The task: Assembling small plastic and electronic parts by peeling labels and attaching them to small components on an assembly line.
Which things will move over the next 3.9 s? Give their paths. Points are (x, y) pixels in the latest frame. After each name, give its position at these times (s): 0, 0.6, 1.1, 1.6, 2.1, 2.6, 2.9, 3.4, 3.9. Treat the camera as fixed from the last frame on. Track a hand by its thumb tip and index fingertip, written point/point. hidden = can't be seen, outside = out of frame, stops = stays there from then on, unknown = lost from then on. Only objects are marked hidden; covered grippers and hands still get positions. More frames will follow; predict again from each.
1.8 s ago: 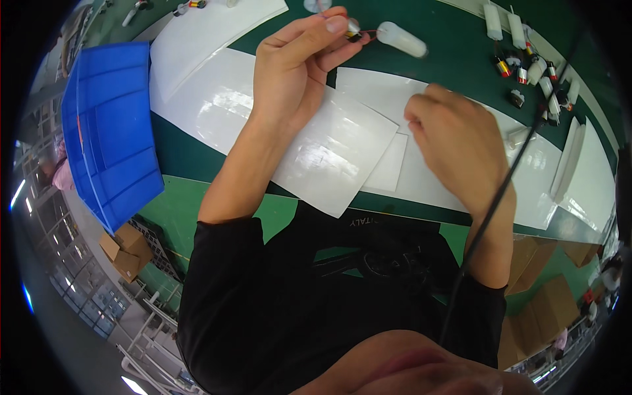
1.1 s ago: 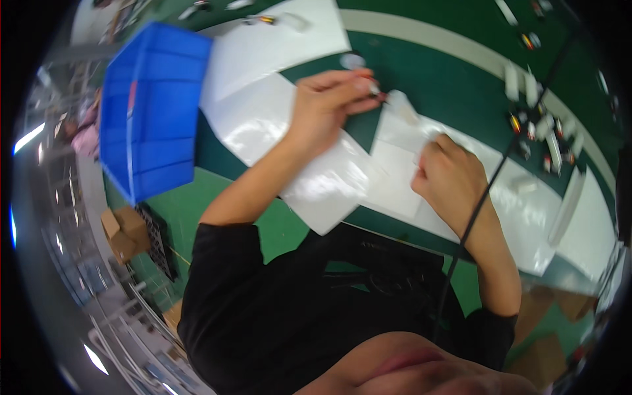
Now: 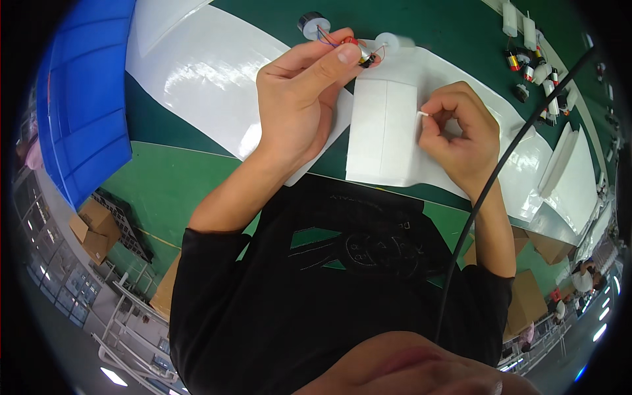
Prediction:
wired battery and motor assembly: (359, 53) (389, 95) (389, 76) (408, 79) (412, 81) (390, 103) (381, 106) outside hidden
white adhesive label: (423, 114) (415, 121) (413, 134) (423, 111) (436, 96) (396, 134) (370, 132) hidden hidden
left hand: (337, 49)/(349, 45) (370, 88)/(382, 86) (375, 75)/(379, 60) (394, 88)/(403, 64) (406, 128)/(411, 65) (378, 153)/(384, 111) (338, 138)/(347, 104) unknown
right hand: (424, 122)/(430, 112) (420, 127)/(427, 119) (416, 138)/(430, 129) (411, 129)/(429, 108) (428, 111)/(446, 95) (399, 131)/(425, 98) (383, 120)/(375, 31) (319, 100)/(329, 18) (315, 64)/(316, 19)

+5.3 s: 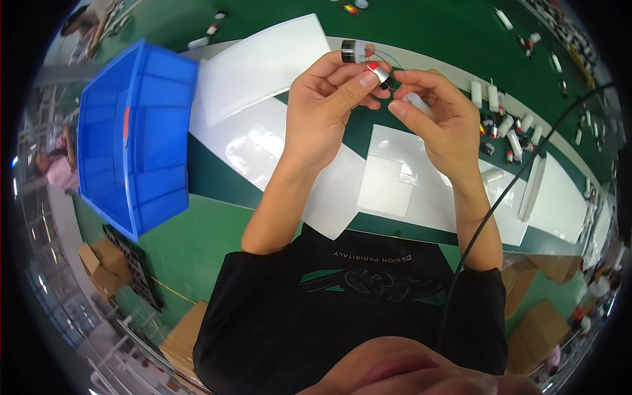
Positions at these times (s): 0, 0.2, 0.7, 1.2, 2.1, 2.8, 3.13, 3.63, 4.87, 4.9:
wired battery and motor assembly: (378, 74) (408, 82) (431, 106) (422, 115) (386, 126) (376, 141) (380, 141) (387, 140) (400, 156) (400, 157)
white adhesive label: hidden hidden hidden hidden hidden hidden hidden (413, 201) (407, 168) (407, 169)
left hand: (367, 74)/(371, 56) (395, 80)/(404, 63) (430, 118)/(430, 92) (425, 112)/(427, 105) (391, 120)/(378, 89) (379, 139)/(363, 112) (384, 143)/(367, 113) (389, 144)/(372, 113) (398, 176)/(386, 132) (397, 178)/(384, 133)
right hand: (390, 110)/(396, 74) (414, 115)/(429, 91) (434, 128)/(451, 113) (427, 136)/(435, 123) (413, 193)/(416, 189) (404, 195)/(409, 195) (403, 201)/(406, 198) (411, 206)/(414, 194) (410, 172)/(417, 156) (410, 174)/(417, 153)

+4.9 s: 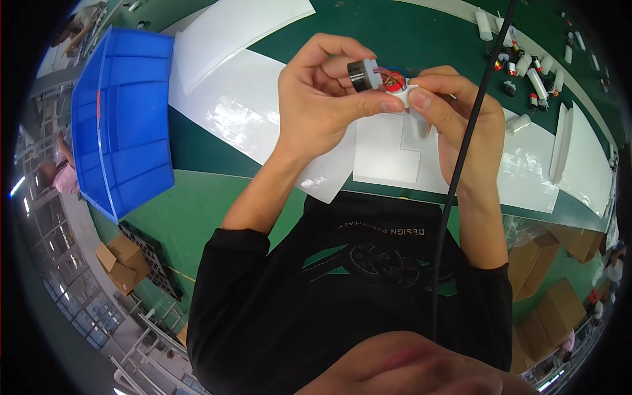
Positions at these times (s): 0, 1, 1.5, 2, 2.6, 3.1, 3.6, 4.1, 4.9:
wired battery and motor assembly: (396, 86) outside hidden hidden hidden hidden hidden hidden hidden
wired battery and motor assembly: hidden hidden outside (468, 59) (450, 77) (419, 41) (415, 50) (403, 54) (377, 122)
left hand: (393, 111)/(367, 54) outside outside (423, 57)/(437, 39) (433, 82)/(447, 59) (401, 35)/(415, 23) (407, 46)/(410, 35) (394, 37)/(377, 4) (373, 107)/(361, 81)
right hand: (409, 100)/(417, 76) (359, 161)/(352, 98) (427, 32)/(401, 19) (459, 67)/(456, 48) outside (426, 89)/(446, 55) (422, 90)/(426, 60) (429, 112)/(439, 94) (413, 170)/(418, 161)

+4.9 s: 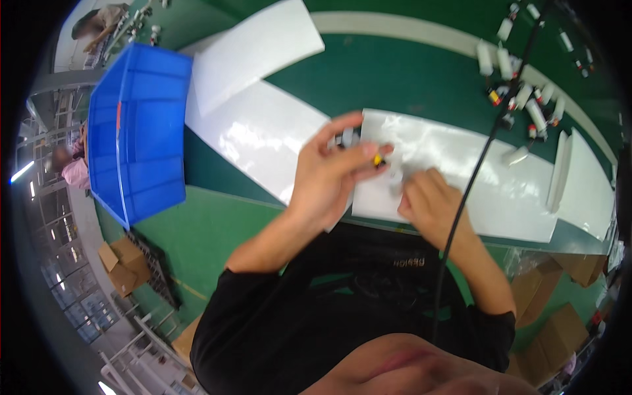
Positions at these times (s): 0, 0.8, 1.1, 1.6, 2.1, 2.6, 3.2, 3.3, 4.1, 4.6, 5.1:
wired battery and motor assembly: (376, 158) (386, 139) (391, 134) (389, 130) (387, 174) outside hidden hidden hidden hidden hidden
wired battery and motor assembly: hidden hidden hidden hidden hidden outside (402, 57) (417, 77) (407, 84) (399, 95) (375, 85)
white adhesive label: hidden (419, 175) (393, 151) (397, 141) (387, 187) hidden hidden hidden hidden hidden hidden
left hand: (372, 144)/(363, 117) (369, 129)/(361, 98) (380, 128)/(366, 88) (394, 152)/(373, 98) (382, 200)/(384, 137) (244, 1)/outside (371, 52)/(398, 63) (381, 63)/(406, 77) (394, 83)/(404, 65) (392, 88)/(396, 78) (366, 75)/(338, 44)
right hand: (410, 202)/(414, 194) (412, 185)/(423, 172) (387, 165)/(401, 148) (398, 152)/(407, 136) (388, 186)/(385, 132) (435, 0)/outside (424, 72)/(403, 51) (431, 89)/(411, 66) (419, 114)/(427, 93) (419, 123)/(421, 97) (402, 160)/(400, 148)

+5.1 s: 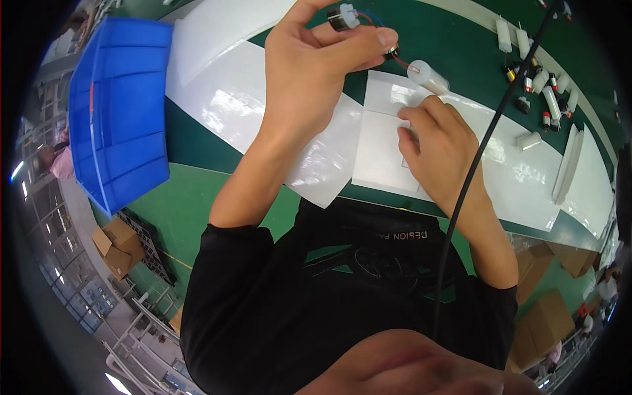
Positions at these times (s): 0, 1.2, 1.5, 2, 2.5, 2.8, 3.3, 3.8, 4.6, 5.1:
wired battery and motor assembly: (389, 47) (389, 192) (385, 190) (386, 182) (393, 181) (396, 173) (386, 169) outside (350, 11) (351, 13)
white adhesive label: hidden hidden hidden hidden hidden (426, 101) (424, 103) (342, 216) (378, 40) (363, 30)
left hand: (381, 34)/outside (390, 196)/(386, 132) (386, 191)/(380, 127) (387, 185)/(378, 120) (399, 186)/(377, 121) (402, 182)/(378, 119) (402, 183)/(389, 110) outside (335, 3)/outside (347, 13)/outside
right hand: (411, 134)/(410, 120) (404, 135)/(409, 119) (411, 128)/(413, 118) (414, 127)/(418, 122) (406, 125)/(402, 120) (424, 103)/(426, 100) (426, 113)/(433, 101) (347, 218)/(345, 198) (395, 52)/(397, 31) (368, 39)/(380, 25)

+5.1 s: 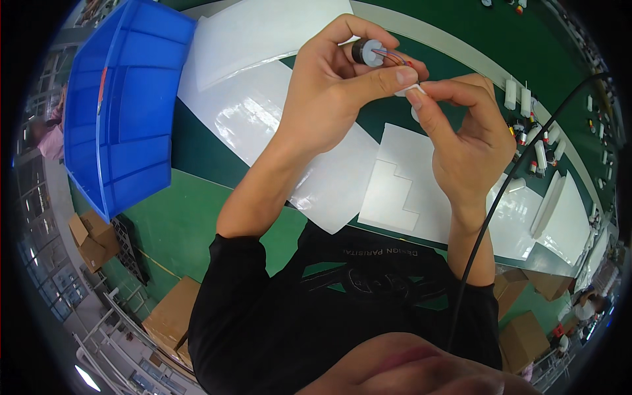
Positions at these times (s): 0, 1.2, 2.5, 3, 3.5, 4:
wired battery and motor assembly: (407, 75) outside outside hidden hidden hidden
wired battery and motor assembly: hidden outside outside (450, 91) (444, 74) (458, 87)
left hand: (402, 72)/(397, 46) outside/(227, 5) (345, 22)/(366, 23) (451, 90)/(459, 81) (431, 71)/(435, 54) (448, 92)/(452, 66)
right hand: (412, 98)/(426, 90) outside outside (450, 143)/(467, 117) (464, 111)/(476, 91) (465, 123)/(477, 105)

